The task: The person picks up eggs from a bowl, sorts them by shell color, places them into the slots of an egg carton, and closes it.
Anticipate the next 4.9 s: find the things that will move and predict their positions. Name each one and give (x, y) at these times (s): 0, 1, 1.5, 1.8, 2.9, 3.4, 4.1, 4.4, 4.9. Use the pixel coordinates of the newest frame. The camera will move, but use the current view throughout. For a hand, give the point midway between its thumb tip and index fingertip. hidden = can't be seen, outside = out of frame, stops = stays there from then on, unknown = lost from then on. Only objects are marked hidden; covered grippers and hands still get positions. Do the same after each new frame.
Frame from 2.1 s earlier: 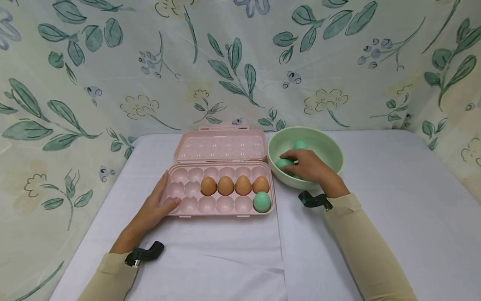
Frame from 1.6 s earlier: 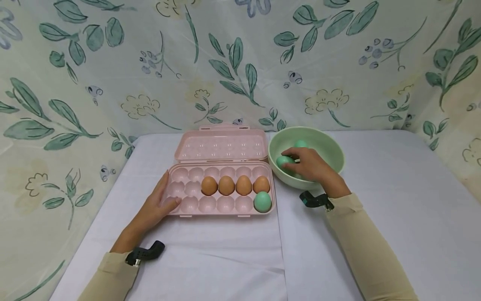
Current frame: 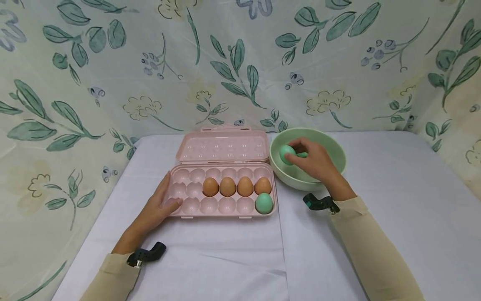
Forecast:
green egg: (287, 154) (287, 153) (281, 156) (277, 160) (264, 171) (262, 173) (256, 181) (253, 185) (249, 190)
right hand: (291, 151) (292, 151) (284, 153) (279, 156) (265, 168) (262, 171) (257, 177) (253, 182) (249, 188)

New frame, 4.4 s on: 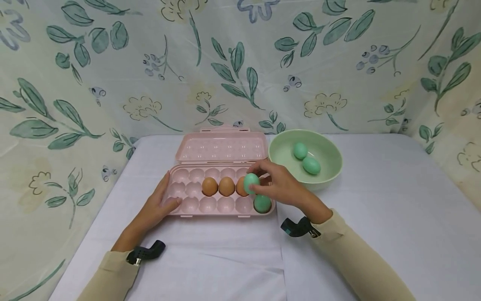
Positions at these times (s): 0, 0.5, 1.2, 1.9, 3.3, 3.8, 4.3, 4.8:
green egg: (252, 184) (248, 189) (245, 195) (244, 200) stops
right hand: (252, 181) (248, 187) (245, 195) (245, 199) (245, 200) (248, 194) (259, 179) (273, 168)

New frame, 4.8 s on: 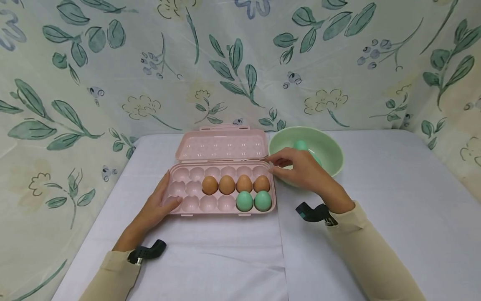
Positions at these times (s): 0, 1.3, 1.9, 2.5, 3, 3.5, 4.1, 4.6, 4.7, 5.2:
green egg: (316, 159) (316, 159) (316, 159) (316, 159) (310, 164) (307, 165) (304, 167) stops
right hand: (273, 166) (301, 151) (309, 151) (313, 154) (313, 155) (310, 158) (305, 162) (304, 166) stops

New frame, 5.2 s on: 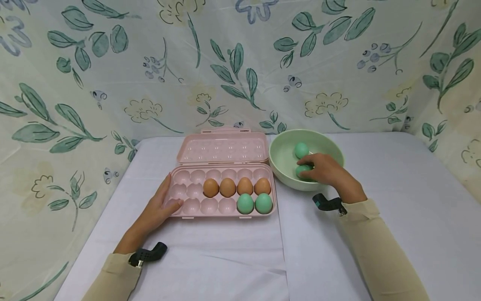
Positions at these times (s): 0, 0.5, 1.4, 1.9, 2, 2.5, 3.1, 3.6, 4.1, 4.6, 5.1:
green egg: (304, 172) (305, 172) (304, 172) (305, 171) (305, 170) (305, 167) (304, 162) (297, 158) (294, 154) (285, 152) (273, 154)
right hand: (304, 170) (304, 171) (306, 169) (305, 167) (306, 166) (306, 162) (305, 156) (300, 152) (296, 149) (287, 148) (275, 150)

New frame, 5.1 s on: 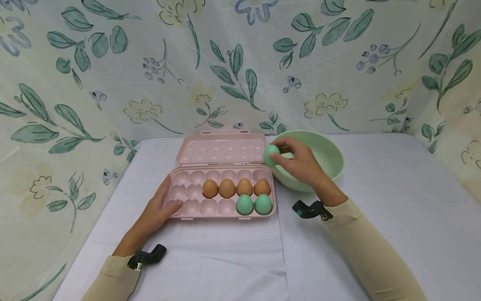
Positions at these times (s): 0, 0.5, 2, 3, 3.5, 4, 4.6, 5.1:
green egg: (272, 155) (258, 161) (232, 176) (228, 189) (226, 192) (225, 195) (226, 199) (226, 201)
right hand: (274, 150) (261, 156) (233, 171) (228, 185) (226, 189) (226, 193) (226, 197) (227, 199)

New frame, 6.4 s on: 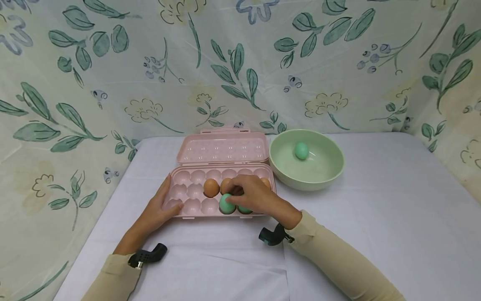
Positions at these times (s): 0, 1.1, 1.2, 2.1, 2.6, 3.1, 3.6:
right hand: (229, 198) (244, 177) (247, 173) (273, 152) (286, 145) (296, 141) (301, 140)

